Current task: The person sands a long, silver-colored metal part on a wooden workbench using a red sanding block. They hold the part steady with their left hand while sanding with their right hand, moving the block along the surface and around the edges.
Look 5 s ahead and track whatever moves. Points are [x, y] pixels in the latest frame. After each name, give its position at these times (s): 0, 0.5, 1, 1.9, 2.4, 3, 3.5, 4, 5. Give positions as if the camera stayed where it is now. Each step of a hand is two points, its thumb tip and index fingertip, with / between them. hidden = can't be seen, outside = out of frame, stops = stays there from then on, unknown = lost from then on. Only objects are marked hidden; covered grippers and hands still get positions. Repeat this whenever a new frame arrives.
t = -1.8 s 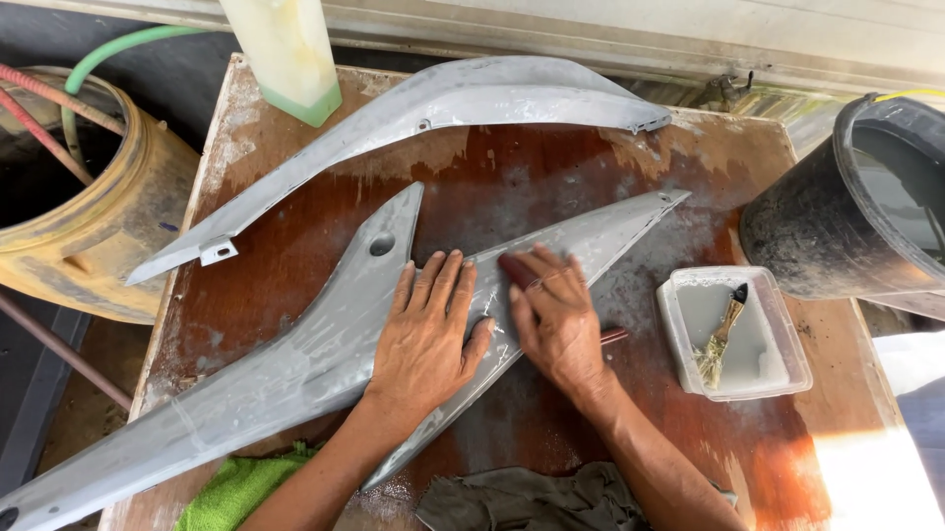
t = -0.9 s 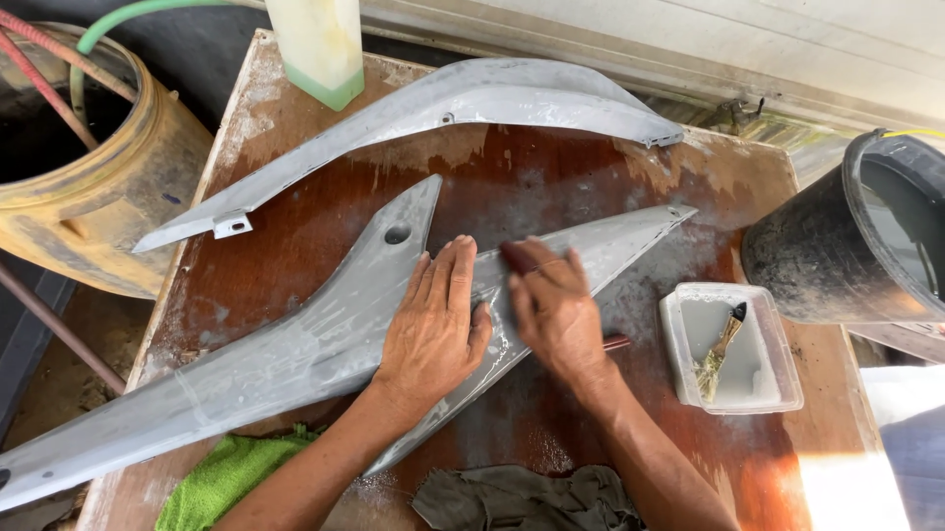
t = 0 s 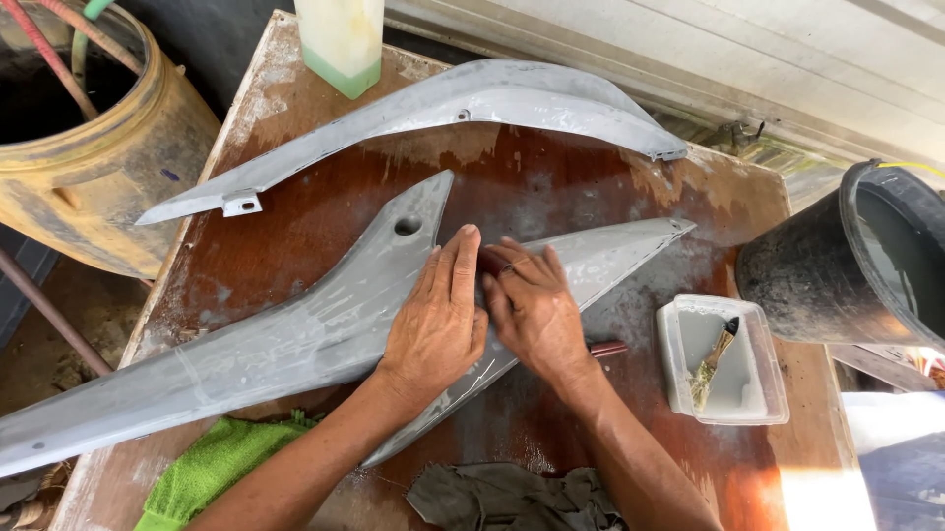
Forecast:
red sanding block: [493, 261] [536, 251] [564, 265] [611, 236] [609, 234] [613, 228] [625, 231] [623, 246] [596, 262]
long silver forked panel: [360, 320] [356, 320] [362, 315] [377, 319] [382, 321] [384, 325] stops
left hand: [464, 304]/[470, 227] [478, 301]/[485, 243] [498, 307]/[488, 256] [502, 311]/[505, 271] [502, 315]/[508, 275] [497, 318]/[507, 276] stops
right hand: [485, 278]/[487, 286] [529, 263]/[532, 286] [554, 281]/[555, 295] [604, 254]/[601, 245] [604, 253]/[598, 250] [606, 248]/[605, 231] [618, 250]/[613, 249] [615, 266]/[616, 247] [588, 280]/[584, 264]

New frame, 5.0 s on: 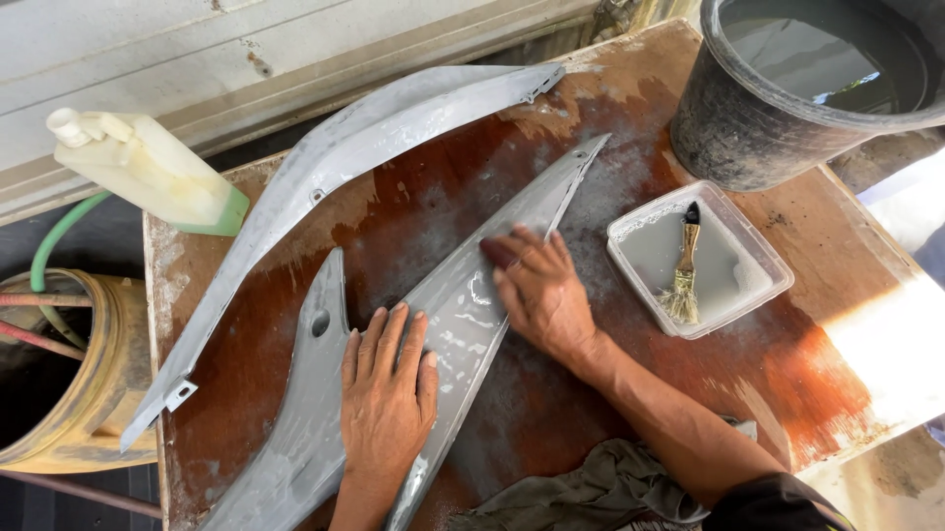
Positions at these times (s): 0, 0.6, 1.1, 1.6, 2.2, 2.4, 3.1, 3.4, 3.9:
red sanding block: [499, 254] [455, 302] [457, 300] [457, 289] [481, 246] [444, 294] [464, 270] [511, 236] [504, 261]
left hand: [432, 360]/[419, 318] [431, 361]/[418, 319] [432, 362]/[419, 319] [430, 362]/[418, 318] [429, 359]/[417, 318] [428, 360]/[416, 318] [428, 352]/[393, 309] [425, 344]/[399, 303] [421, 342]/[422, 303]
right hand: [499, 275]/[492, 260] [457, 328]/[453, 316] [463, 324]/[451, 303] [464, 310]/[449, 286] [483, 270]/[477, 255] [449, 320]/[435, 293] [463, 293]/[462, 295] [506, 253]/[505, 251] [500, 282]/[511, 284]

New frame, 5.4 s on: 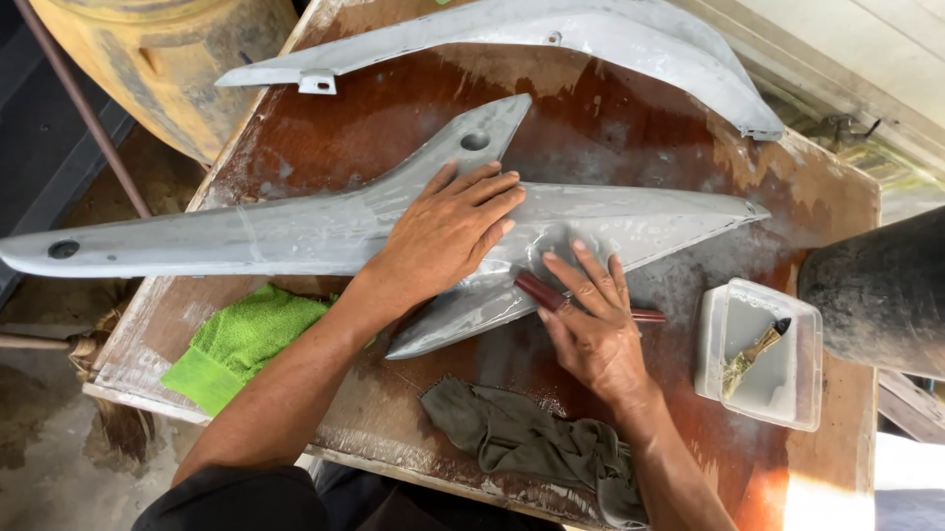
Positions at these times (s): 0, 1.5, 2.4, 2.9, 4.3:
red sanding block: [539, 291] [494, 291] [495, 286] [531, 280] [517, 281]
left hand: [504, 223]/[519, 192] [498, 201]/[512, 174] stops
right hand: [543, 307]/[537, 295] [506, 306]/[507, 306] [506, 299]/[512, 297] [535, 290]/[536, 285] [520, 293]/[522, 287]

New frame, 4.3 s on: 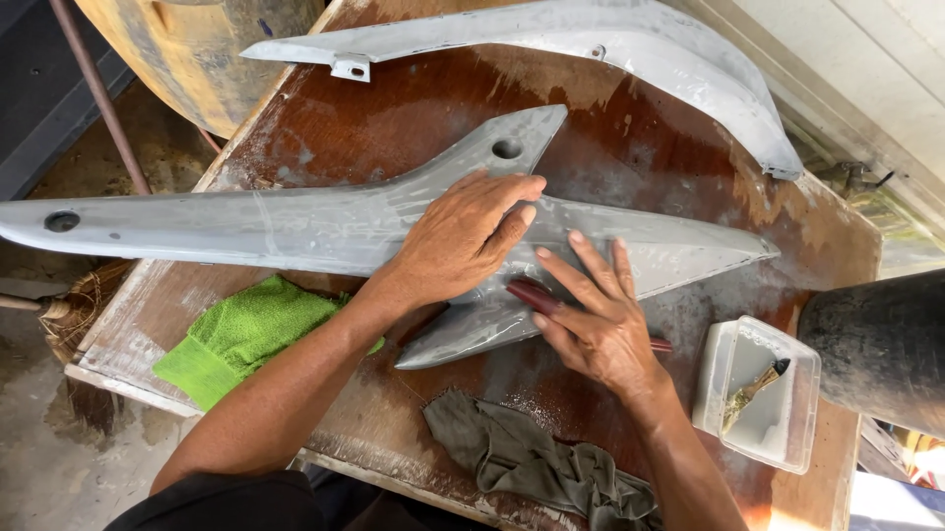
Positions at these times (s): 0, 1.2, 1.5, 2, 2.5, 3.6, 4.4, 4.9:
red sanding block: [533, 296] [535, 303] [513, 308] [522, 308] [522, 316] [459, 343] [452, 353] [424, 368]
right hand: [535, 310]/[536, 303] [544, 316]/[547, 318] [520, 322]/[523, 323] [529, 324]/[526, 319] [521, 339]/[520, 329] [468, 367]/[449, 349] [452, 375]/[431, 351] [434, 390]/[412, 373]

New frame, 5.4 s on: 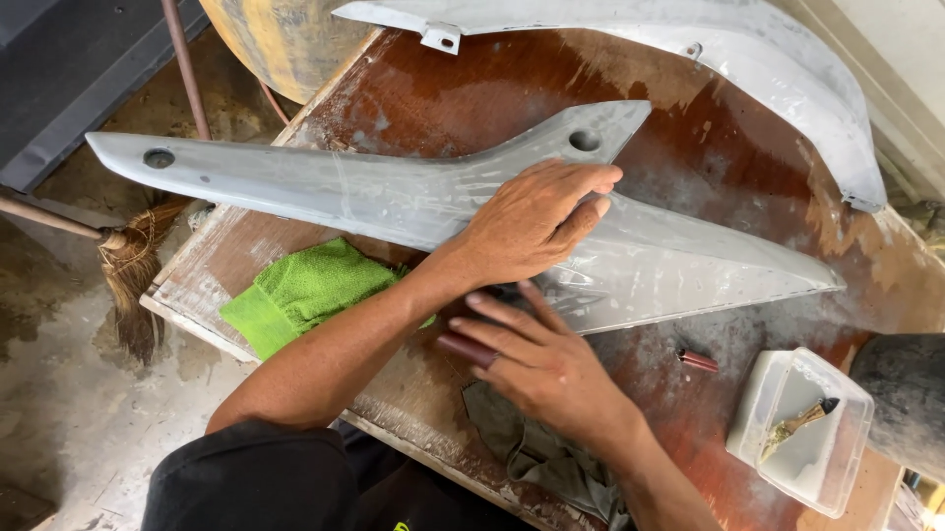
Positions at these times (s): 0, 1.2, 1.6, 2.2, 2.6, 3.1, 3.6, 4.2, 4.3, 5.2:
red sanding block: [467, 350] [544, 354] [525, 362] [478, 365] [486, 365] [465, 361] [469, 360] [505, 356] [477, 355] [575, 338]
right hand: [477, 372]/[462, 361] [539, 367]/[536, 358] [519, 368]/[509, 350] [490, 367]/[467, 352] [500, 358]/[478, 349] [477, 372]/[453, 346] [483, 375]/[462, 347] [515, 370]/[494, 347] [491, 364]/[471, 348] [569, 344]/[566, 334]

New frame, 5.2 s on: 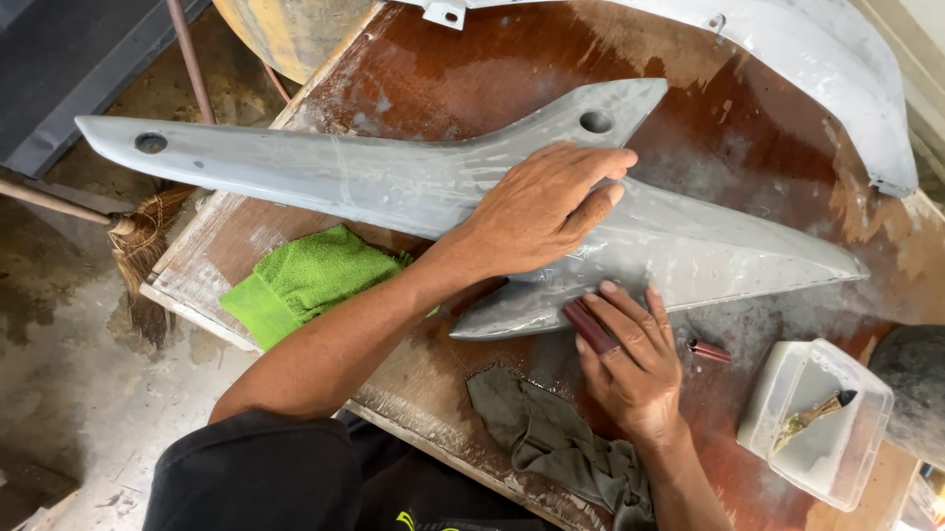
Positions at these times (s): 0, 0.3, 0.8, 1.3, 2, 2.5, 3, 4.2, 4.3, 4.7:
red sanding block: [589, 326] [549, 337] [630, 311] [656, 301] [622, 307] [635, 292] [668, 291] [705, 289] [711, 293] [734, 308]
long silver forked panel: [474, 184] [481, 190] [523, 203] [545, 219] [535, 215] [533, 217] [535, 222] [522, 202] [537, 205] [584, 227]
left hand: [616, 196]/[627, 163] [611, 196]/[623, 160] [630, 199]/[653, 168] [626, 230]/[646, 189] [621, 246]/[636, 200] [617, 247]/[627, 201] [621, 253]/[631, 205] [604, 137]/[551, 95] [617, 139]/[572, 92] [669, 155]/[637, 94]
right hand: [582, 333]/[580, 322] [546, 345]/[542, 332] [622, 320]/[625, 303] [644, 311]/[651, 296] [615, 318]/[616, 307] [626, 302]/[625, 291] [656, 300]/[656, 282] [689, 303]/[698, 285] [698, 305]/[701, 292] [724, 316]/[717, 309]

